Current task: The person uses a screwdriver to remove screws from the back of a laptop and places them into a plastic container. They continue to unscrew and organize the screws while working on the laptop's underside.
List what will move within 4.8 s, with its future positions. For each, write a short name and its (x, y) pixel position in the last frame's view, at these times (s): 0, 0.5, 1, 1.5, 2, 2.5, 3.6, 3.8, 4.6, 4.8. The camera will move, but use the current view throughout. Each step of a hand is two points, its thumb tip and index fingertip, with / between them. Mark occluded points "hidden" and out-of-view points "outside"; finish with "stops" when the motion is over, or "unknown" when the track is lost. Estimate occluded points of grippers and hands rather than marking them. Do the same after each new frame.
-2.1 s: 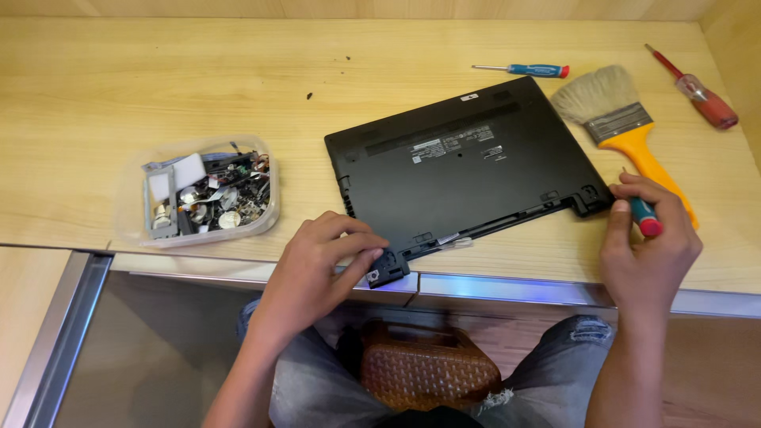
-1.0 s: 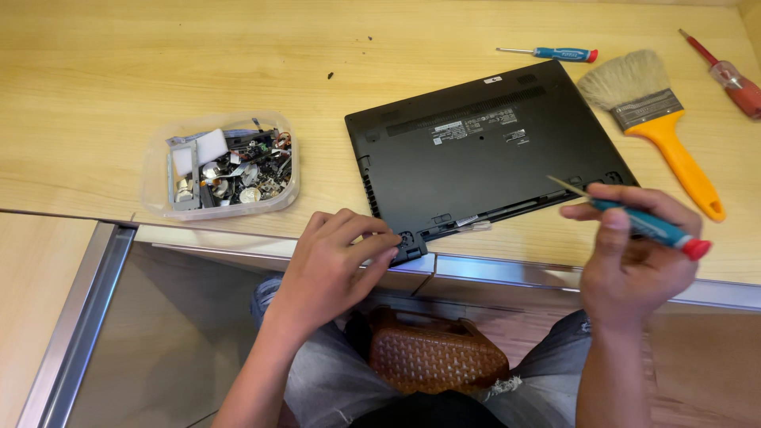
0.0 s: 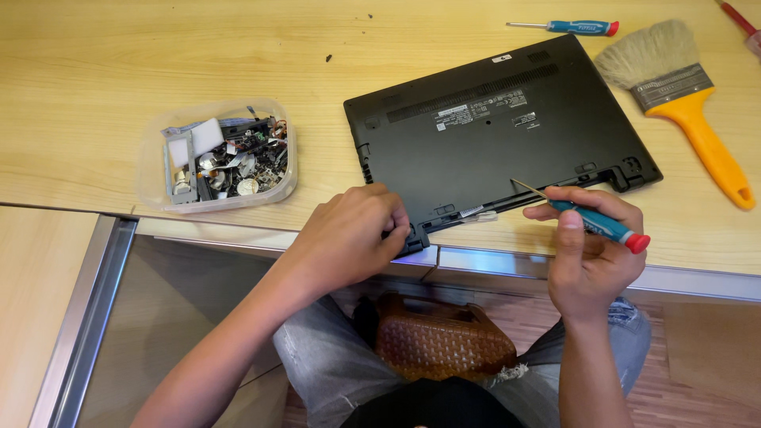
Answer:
teal precision screwdriver with red cap: (586, 218) (586, 222) (505, 223) (470, 214) (524, 205) (543, 195) stops
left hand: (398, 227)/(394, 240) (396, 220)/(394, 223) (396, 223)/(397, 228) (390, 229)/(394, 224) (386, 241)/(392, 233) (220, 143)/(222, 149) (208, 159)/(236, 169) (221, 144)/(250, 143) (237, 146)/(250, 136) (250, 159)/(249, 164)
right hand: (568, 209)/(576, 198) (572, 215)/(577, 205) (484, 219)/(492, 212) (454, 215)/(460, 213) (517, 193)/(524, 191) (545, 180)/(546, 183) (541, 183)/(539, 186) stops

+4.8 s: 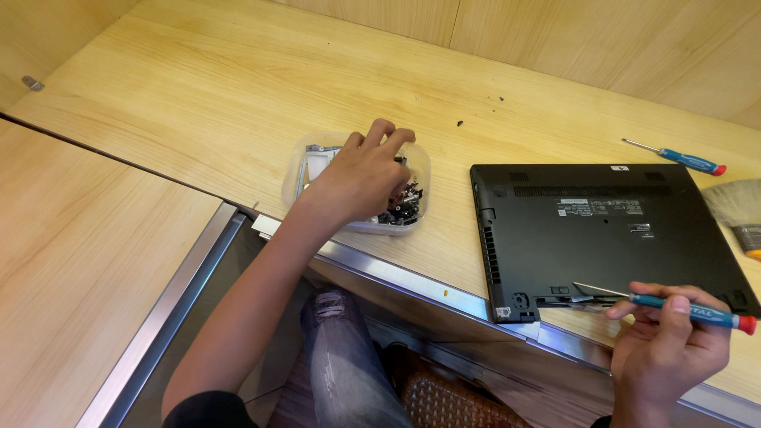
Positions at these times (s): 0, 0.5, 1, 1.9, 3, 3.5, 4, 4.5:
teal precision screwdriver with red cap: (671, 306) (670, 307) (668, 306) (661, 303) (658, 309) (629, 264) (682, 302) outside
tiny black screw: hidden hidden hidden hidden hidden (389, 217) (531, 396) (571, 381)
left hand: (388, 192)/(385, 196) (378, 186)/(385, 177) (398, 211)/(399, 193) (394, 184)/(398, 189) (398, 193)/(396, 202) (381, 223)/(380, 220) (524, 413)/(528, 400) (562, 381)/(572, 384)
right hand: (674, 295)/(668, 292) (675, 296)/(669, 293) (673, 295)/(667, 293) (678, 296)/(668, 294) (686, 308)/(661, 303) (642, 292)/(641, 287) (670, 318)/(651, 309) outside

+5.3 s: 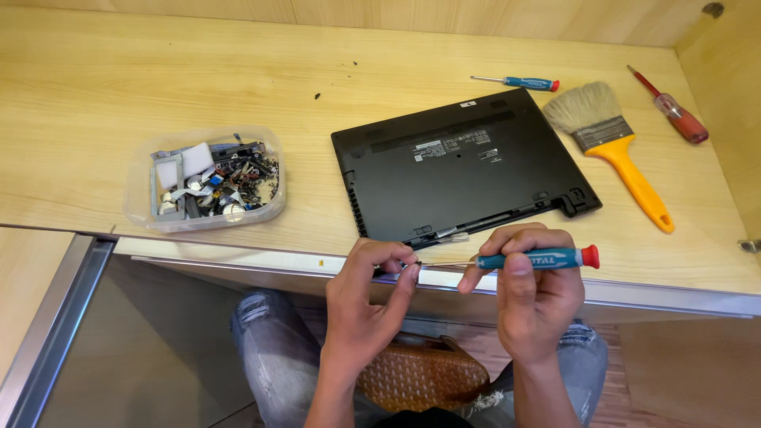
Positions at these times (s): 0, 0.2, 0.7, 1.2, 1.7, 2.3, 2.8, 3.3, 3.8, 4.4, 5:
teal precision screwdriver with red cap: (520, 260) (507, 253) (477, 235) (465, 234) (460, 231) (447, 219) (432, 228) (424, 228) (423, 225) (405, 219) hidden
tiny black screw: (420, 263) (410, 256) (389, 242) (381, 242) (383, 245) hidden hidden hidden hidden hidden hidden
left hand: (410, 265)/(407, 260) (402, 259)/(398, 255) (383, 246)/(380, 241) (375, 246)/(371, 243) (374, 247)/(371, 250) (349, 250)/(348, 244) (359, 254)/(361, 248) (357, 256)/(362, 251) (364, 259)/(369, 254) (347, 248)/(358, 231) (381, 223)/(412, 196)
right hand: (515, 255)/(509, 251) (503, 247)/(501, 244) (474, 229)/(471, 227) (456, 228)/(457, 226) (443, 231)/(451, 228) (433, 217)/(441, 214) (415, 227)/(421, 222) (409, 226)/(414, 227) (407, 225)/(413, 228) (380, 228)/(394, 221) (403, 240)/(410, 238)

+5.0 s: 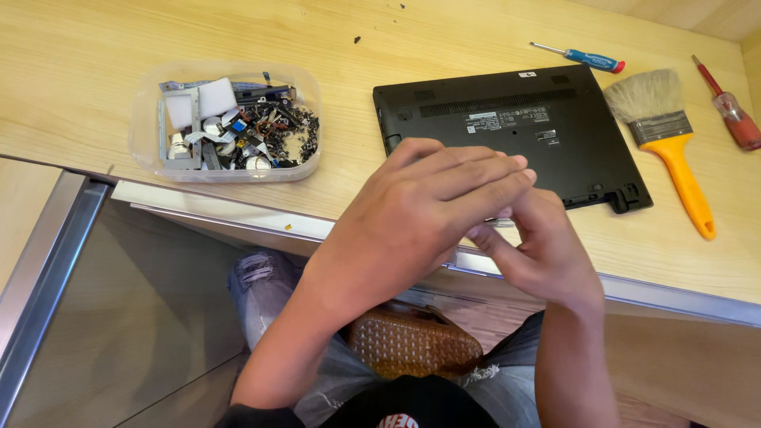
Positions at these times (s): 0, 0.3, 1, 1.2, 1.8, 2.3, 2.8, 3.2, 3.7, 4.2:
teal precision screwdriver with red cap: hidden hidden hidden hidden hidden hidden (531, 187) (465, 88) (427, 18) (425, 25)
clear plastic container of screws and parts: (227, 122) (227, 122) (227, 122) (227, 122) (227, 122) (227, 122) (227, 122) (227, 122) (227, 122) (211, 111)
left hand: (464, 203)/(523, 178) (491, 208)/(533, 196) (456, 189)/(523, 180) (477, 193)/(527, 181) (459, 193)/(505, 181) (479, 200)/(530, 181) (413, 210)/(422, 185) (383, 190)/(387, 168) (384, 132)/(363, 94) (376, 113)/(364, 79)
right hand: (470, 222)/(478, 220) (474, 202)/(503, 219) (484, 202)/(496, 221) (475, 215)/(481, 222) (444, 211)/(472, 198) (487, 208)/(493, 230) (513, 192)/(518, 190) (448, 88)/(453, 85) (419, 14)/(423, 9) (415, 23)/(420, 18)

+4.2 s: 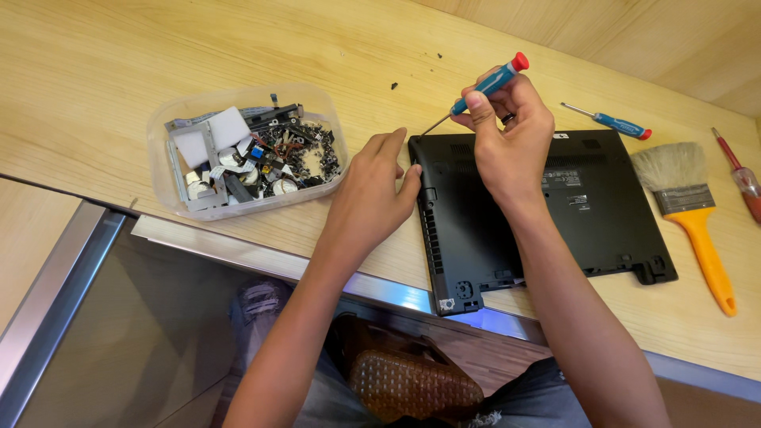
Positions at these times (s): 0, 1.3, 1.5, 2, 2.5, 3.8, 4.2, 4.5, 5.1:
teal precision screwdriver with red cap: (479, 93) (478, 95) (479, 93) (476, 93) (477, 96) (441, 98) hidden hidden hidden
clear plastic container of screws and parts: (247, 152) (234, 146) stops
left hand: (416, 168)/(405, 131) (410, 141)/(419, 140) (409, 142)/(419, 138) (411, 145)/(419, 140) (407, 145)/(420, 144) (457, 65)/(474, 44) (458, 65)/(482, 43) (466, 70)/(489, 51) (458, 68)/(482, 52)
right hand: (470, 90)/(475, 85) (468, 91)/(474, 89) (468, 91)/(474, 89) (463, 93)/(470, 89) (466, 95)/(473, 91) (442, 88)/(433, 82) (443, 87)/(437, 82) (442, 94)/(429, 91) (442, 87)/(443, 94)

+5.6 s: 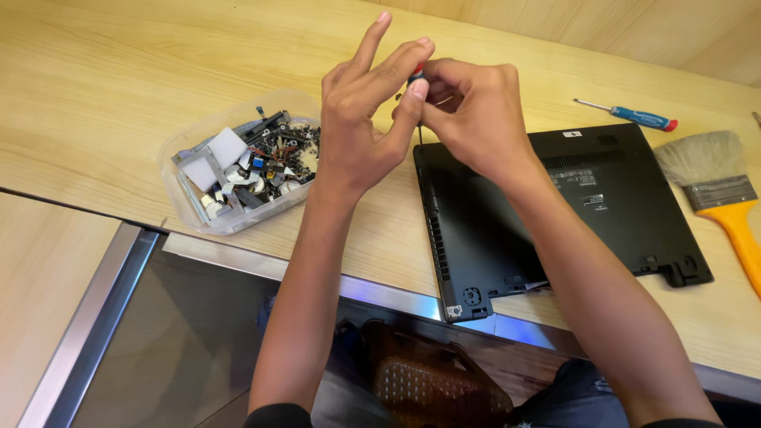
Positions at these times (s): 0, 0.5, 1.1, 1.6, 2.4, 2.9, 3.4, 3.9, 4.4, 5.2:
teal precision screwdriver with red cap: (417, 93) (428, 96) (466, 106) (503, 123) (508, 123) (507, 125) (503, 127) (503, 127) (515, 121) (657, 89)
clear plastic container of screws and parts: (247, 163) (247, 163) (247, 163) (264, 185) (276, 188) stops
left hand: (417, 86)/(433, 51) (429, 101)/(445, 61) (440, 136)/(448, 61) (293, 241)/(316, 228) (301, 175)/(293, 192) (298, 167)/(313, 176) (277, 218)/(271, 158) (310, 158)/(316, 172) (343, 151)/(346, 150) (500, 131)/(495, 141)
right hand: (408, 92)/(406, 83) (435, 105)/(425, 108) (442, 113)/(442, 101) (480, 120)/(488, 110) (487, 117)/(489, 113) (485, 117)/(487, 113) (481, 120)/(485, 117) (480, 121)/(487, 117) (496, 114)/(504, 108) (651, 71)/(651, 72)

